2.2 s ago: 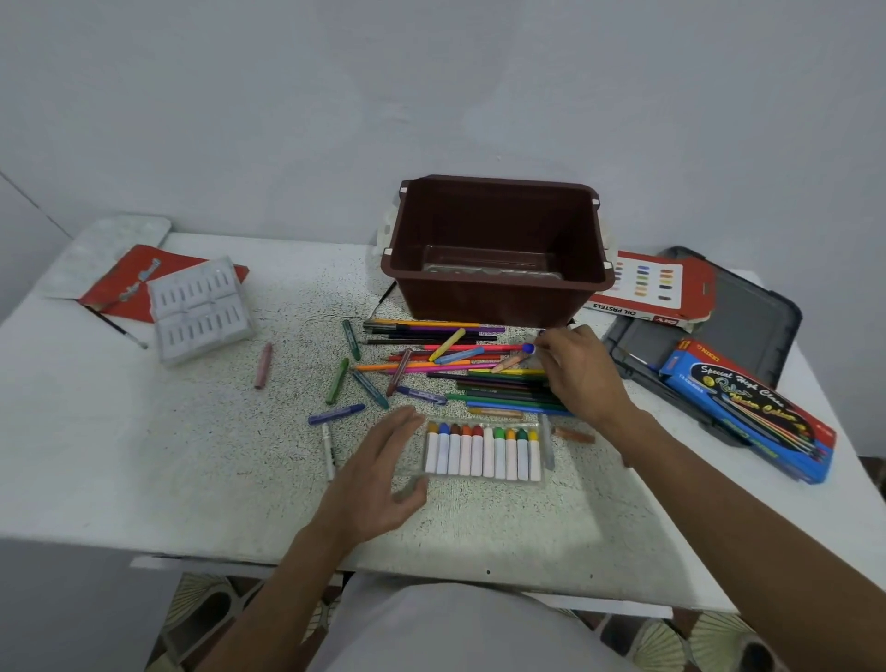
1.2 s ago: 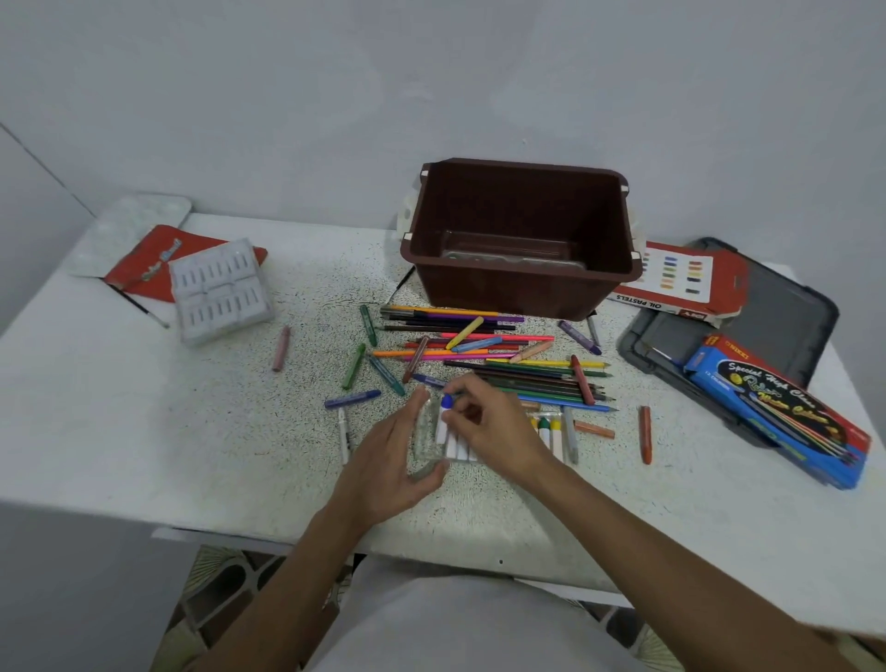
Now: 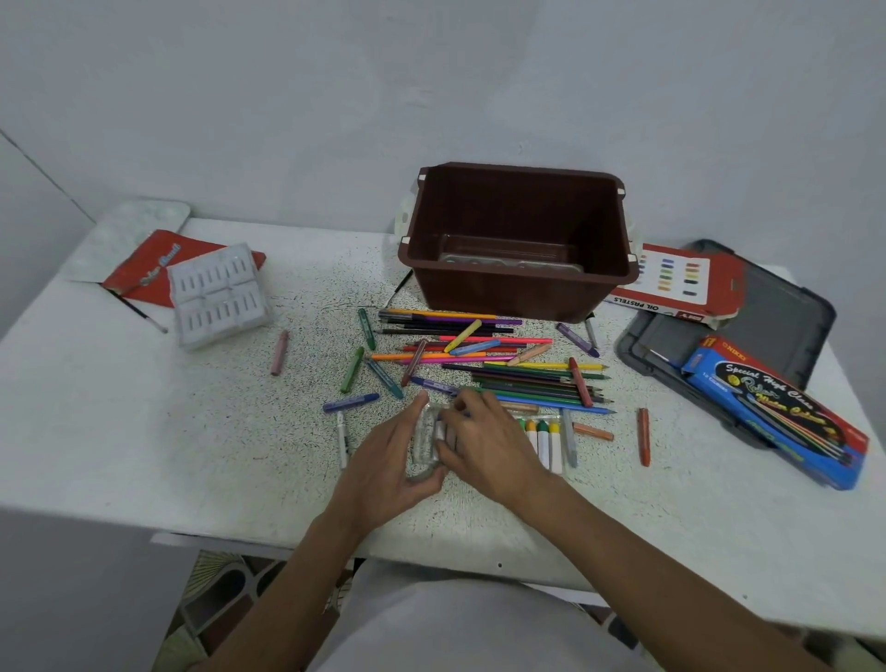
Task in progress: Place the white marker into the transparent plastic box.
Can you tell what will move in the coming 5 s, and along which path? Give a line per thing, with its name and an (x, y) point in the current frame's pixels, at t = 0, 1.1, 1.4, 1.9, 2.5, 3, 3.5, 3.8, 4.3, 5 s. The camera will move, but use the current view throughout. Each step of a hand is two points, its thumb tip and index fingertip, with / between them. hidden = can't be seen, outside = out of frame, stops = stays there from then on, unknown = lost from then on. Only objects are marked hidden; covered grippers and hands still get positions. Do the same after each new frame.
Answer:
white marker with black cap: (590, 331) (596, 327) (598, 326) (483, 383) (427, 427) (427, 437) (430, 434) stops
left hand: (448, 466)/(424, 393) (448, 465)/(422, 391) (447, 465)/(421, 390) (448, 463)/(421, 392) (449, 464)/(416, 386) (451, 462)/(416, 387) (445, 464)/(416, 388) (444, 465)/(419, 392) (446, 466)/(431, 410) (446, 465)/(434, 408)
right hand: (437, 435)/(441, 413) (596, 328)/(596, 310) (596, 329)/(602, 308) (489, 376)/(491, 356) (436, 418)/(428, 401) (429, 425)/(429, 404) (426, 438)/(432, 413) (429, 437)/(434, 409) (455, 478)/(461, 423) (462, 480)/(468, 429)

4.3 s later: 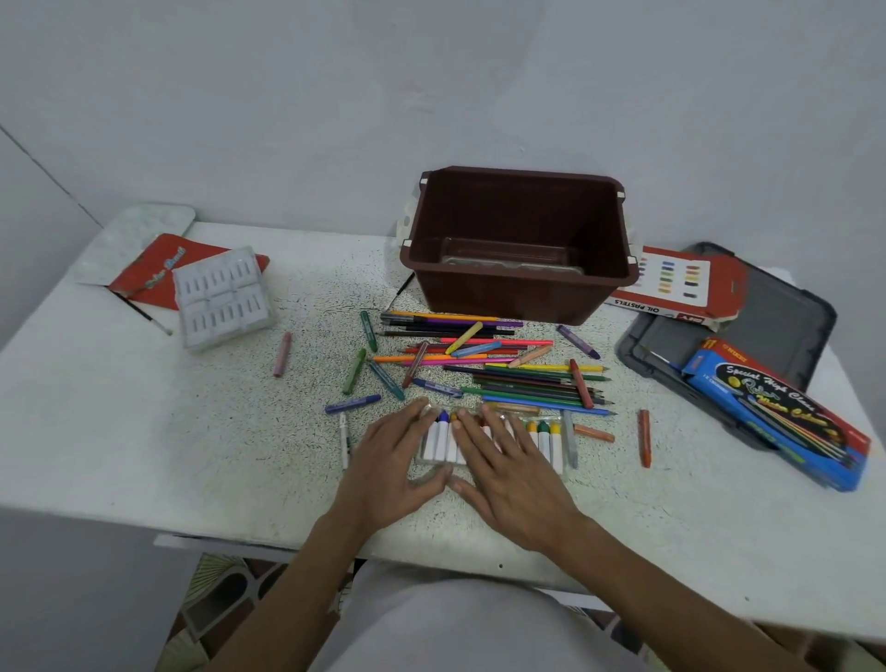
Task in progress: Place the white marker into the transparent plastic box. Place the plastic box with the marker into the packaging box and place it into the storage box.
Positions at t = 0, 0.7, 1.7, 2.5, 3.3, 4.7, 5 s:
left hand: (448, 467)/(433, 411) (448, 466)/(436, 409) (477, 485)/(477, 429) (480, 486)/(479, 430) (481, 489)/(479, 430) (711, 385)/(709, 352) (721, 387)/(715, 351)
right hand: (456, 479)/(463, 424) (464, 481)/(470, 430) (491, 489)/(504, 429) (500, 484)/(515, 432) (512, 487)/(530, 438) (831, 432)/(836, 415) (832, 457)/(844, 450)

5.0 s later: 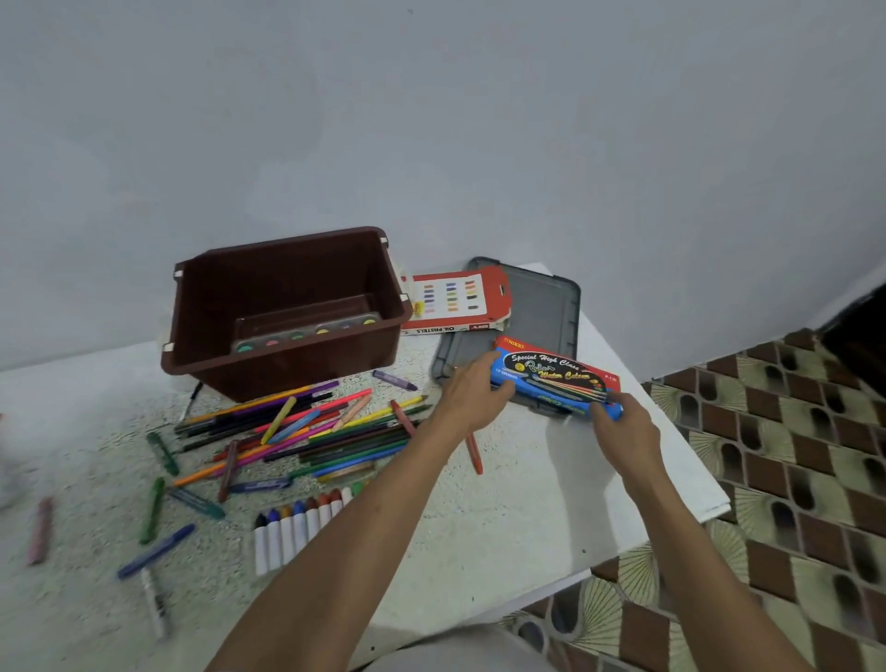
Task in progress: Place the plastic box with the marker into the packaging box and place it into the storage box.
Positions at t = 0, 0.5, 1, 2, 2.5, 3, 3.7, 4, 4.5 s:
white marker with blue cap: (274, 539) (274, 539) (274, 539) hidden hidden (288, 534) (280, 545) (285, 519) (314, 484)
white marker with black cap: (262, 545) (262, 545) (262, 545) hidden hidden hidden hidden (265, 524) (294, 486)
transparent plastic tray of markers: (318, 524) (318, 524) (318, 524) (318, 524) (318, 524) (328, 521) (331, 532) (341, 509) (364, 478)
blue and red water colour box: (556, 378) (480, 397) (285, 482) (135, 547) (145, 561) (108, 590) (114, 595) (120, 594) (165, 592)
left hand: (508, 380)/(498, 350) (406, 387)/(406, 370) (252, 510)/(251, 462) (243, 563)/(215, 446) (232, 584)/(215, 467) (204, 604)/(186, 491) (208, 604)/(188, 495) (211, 608)/(192, 498) (247, 610)/(240, 497)
right hand: (597, 404)/(605, 394) (547, 394)/(549, 386) (383, 473)/(376, 463) (261, 474)/(261, 455) (309, 506)/(290, 493) (298, 568)/(303, 504) (301, 577)/(295, 512) (312, 555)/(312, 485) (351, 518)/(339, 456)

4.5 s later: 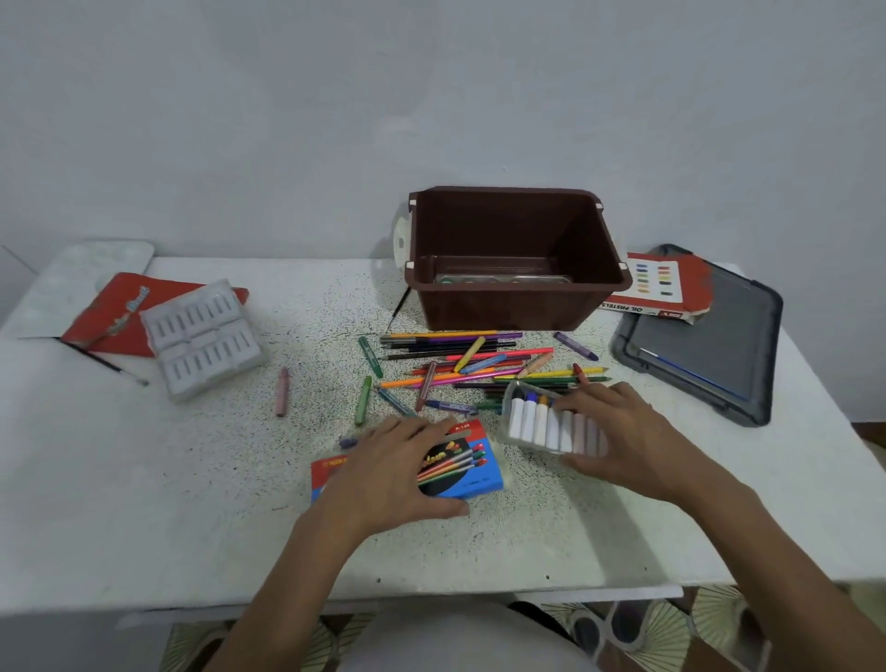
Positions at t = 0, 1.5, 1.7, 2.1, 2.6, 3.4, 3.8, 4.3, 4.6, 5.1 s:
white marker with blue cap: (529, 418) (523, 458) (510, 473) (498, 479) (489, 479) (485, 482) (486, 483) (477, 492) hidden hidden
white marker with black cap: (516, 414) (510, 457) (498, 471) (486, 479) (479, 480) hidden hidden hidden hidden hidden
transparent plastic tray of markers: (565, 427) (566, 464) (555, 479) (546, 482) (538, 478) (533, 485) (537, 485) (528, 491) (518, 488) (520, 483)
left hand: (469, 506)/(451, 411) (462, 510)/(454, 421) (455, 514)/(452, 418) (449, 518)/(446, 415) (441, 520)/(441, 419) (443, 518)/(445, 434) stops
right hand: (557, 458)/(549, 400) (548, 494)/(539, 437) (541, 514)/(530, 457) (532, 514)/(516, 458) (519, 507)/(503, 451) (514, 516)/(501, 457) (489, 516)/(498, 466) (479, 523)/(489, 474) (473, 527)/(483, 470) (577, 483)/(585, 470)

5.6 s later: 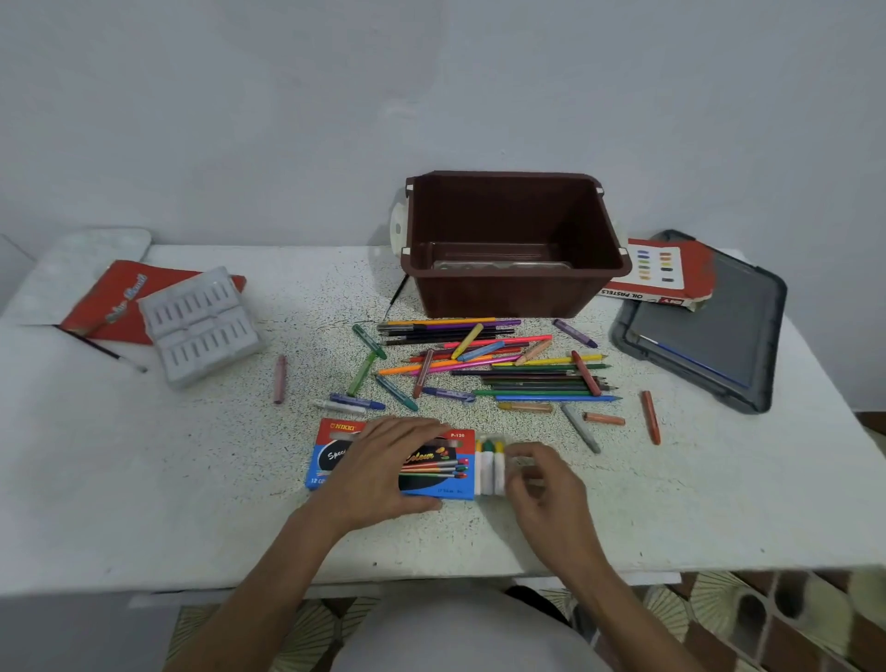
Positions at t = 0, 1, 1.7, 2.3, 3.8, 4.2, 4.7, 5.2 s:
blue and red water colour box: (392, 460) (392, 461) (391, 460) (390, 457) (443, 453) (460, 444) (473, 406) (530, 225)
left hand: (445, 503)/(445, 422) (452, 502)/(448, 422) (450, 502)/(448, 421) (448, 498)/(447, 419) (370, 449)/(369, 428) (391, 443)/(388, 424) (397, 394)/(396, 387) (455, 208)/(441, 195)
right hand: (512, 467)/(504, 455) (476, 457)/(474, 458) (477, 466)/(464, 447) (477, 473)/(465, 442) (521, 446)/(506, 433) (534, 443)/(524, 433) (552, 391)/(541, 389) (617, 215)/(601, 211)

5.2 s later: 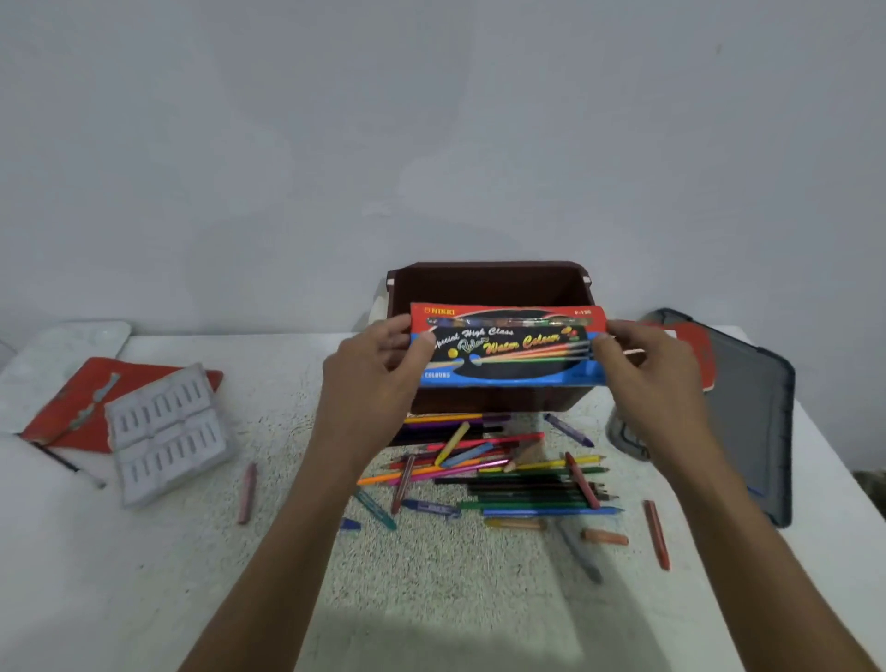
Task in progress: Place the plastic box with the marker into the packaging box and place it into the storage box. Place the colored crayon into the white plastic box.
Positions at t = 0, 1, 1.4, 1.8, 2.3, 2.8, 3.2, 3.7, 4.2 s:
blue and red water colour box: (508, 345) (484, 335) (490, 335) (484, 341) stops
white plastic crayon tray: (168, 434) (168, 434) (168, 434) (168, 434) (168, 434) (170, 427) (236, 399) (396, 419) (516, 465)
left hand: (426, 332)/(414, 312) (459, 346)/(445, 332) (461, 327)/(455, 312) (392, 307)/(402, 298) (131, 432)/(121, 419) (110, 456)/(110, 445) (169, 432)/(175, 408) (326, 419)/(327, 409) (458, 460)/(474, 455)
right hand: (602, 333)/(583, 329) (514, 342)/(518, 346) (515, 342)/(523, 342) (489, 300)/(483, 300) (226, 380)/(225, 367) (199, 424)/(212, 400) (275, 385)/(271, 375) (444, 410)/(442, 418) (588, 447)/(570, 442)

